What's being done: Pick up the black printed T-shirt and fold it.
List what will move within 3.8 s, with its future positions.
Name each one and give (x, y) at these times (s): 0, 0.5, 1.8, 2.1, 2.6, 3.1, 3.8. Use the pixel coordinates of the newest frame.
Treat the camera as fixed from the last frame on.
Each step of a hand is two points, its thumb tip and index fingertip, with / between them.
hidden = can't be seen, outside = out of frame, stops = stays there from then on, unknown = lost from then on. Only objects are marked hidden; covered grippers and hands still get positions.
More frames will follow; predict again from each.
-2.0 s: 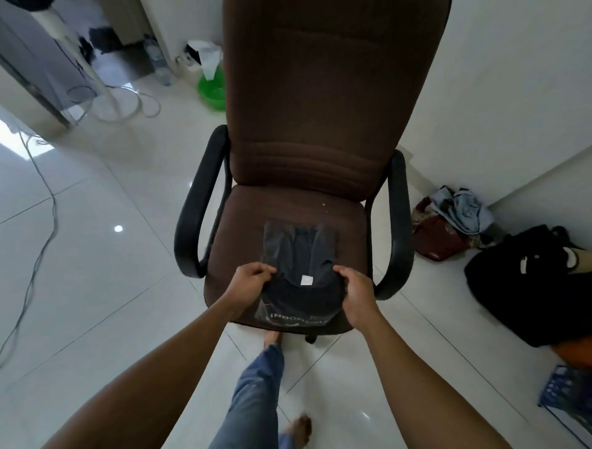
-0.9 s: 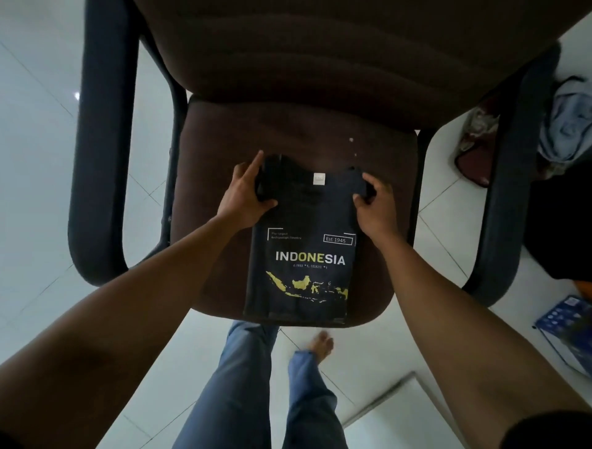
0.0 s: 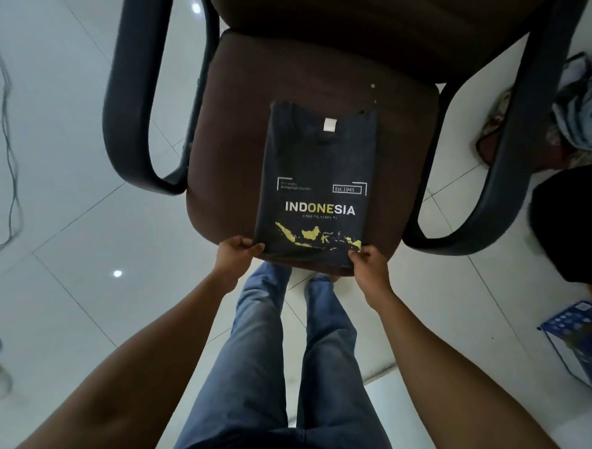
black printed T-shirt: (316, 188) (316, 194) (321, 185) (317, 184) (318, 184) (319, 190) (328, 207)
left hand: (261, 246)/(256, 249) (268, 198)/(259, 194) (290, 131)/(290, 114) (275, 134)/(278, 114) (284, 192)/(281, 179) (284, 192)/(288, 178) (299, 200)/(310, 172)
right hand: (350, 250)/(352, 250) (358, 217)/(365, 213) (385, 139)/(378, 146) (374, 135)/(376, 138) (343, 183)/(378, 164) (340, 210)/(372, 178) (354, 223)/(374, 196)

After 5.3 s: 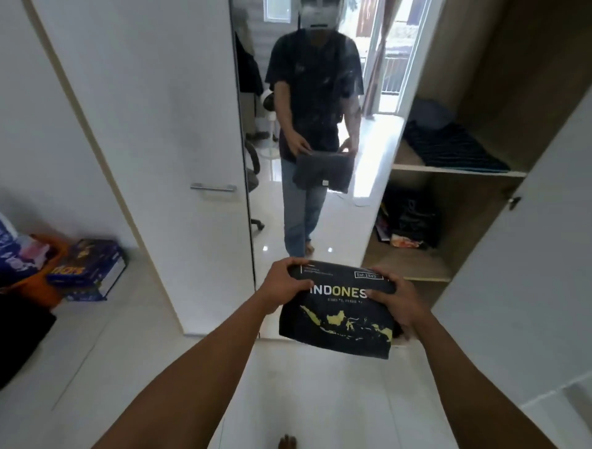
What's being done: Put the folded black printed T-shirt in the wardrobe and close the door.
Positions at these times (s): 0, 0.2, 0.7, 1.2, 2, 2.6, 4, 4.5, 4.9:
black printed T-shirt: (338, 298) (381, 250) (466, 147) (487, 107) (452, 144) stops
white wardrobe door: (527, 278) (527, 278) (527, 278) (527, 278) (527, 278) (527, 278) (527, 278) (527, 278) outside
left hand: (314, 284)/(308, 263) (357, 231)/(353, 214) (438, 137)/(431, 113) (464, 101)/(455, 72) (431, 155)/(428, 142) (457, 150)/(444, 136) (501, 265)/(468, 253) outside outside
right hand: (365, 294)/(369, 271) (409, 244)/(416, 221) (499, 135)/(510, 117) (520, 92)/(525, 70) (482, 153)/(477, 142) (467, 145)/(467, 137) (522, 268)/(520, 252) outside outside

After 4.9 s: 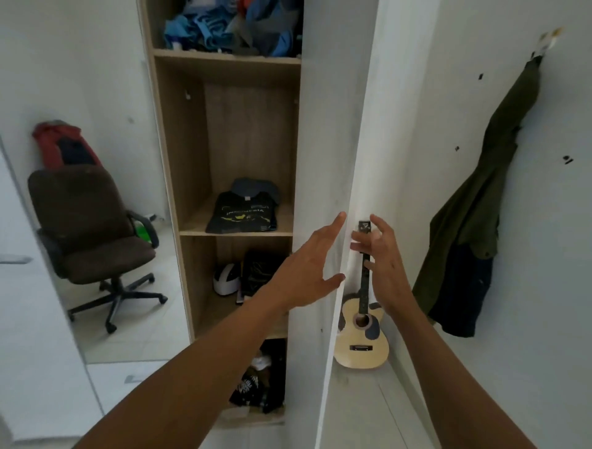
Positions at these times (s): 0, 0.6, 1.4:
white wardrobe door: (324, 204) (252, 188) (260, 202)
left hand: (349, 274)/(341, 212) (224, 259)/(200, 198) (201, 256)/(192, 215)
right hand: (370, 230)/(367, 216) (233, 226)/(248, 197) (227, 257)/(241, 219)

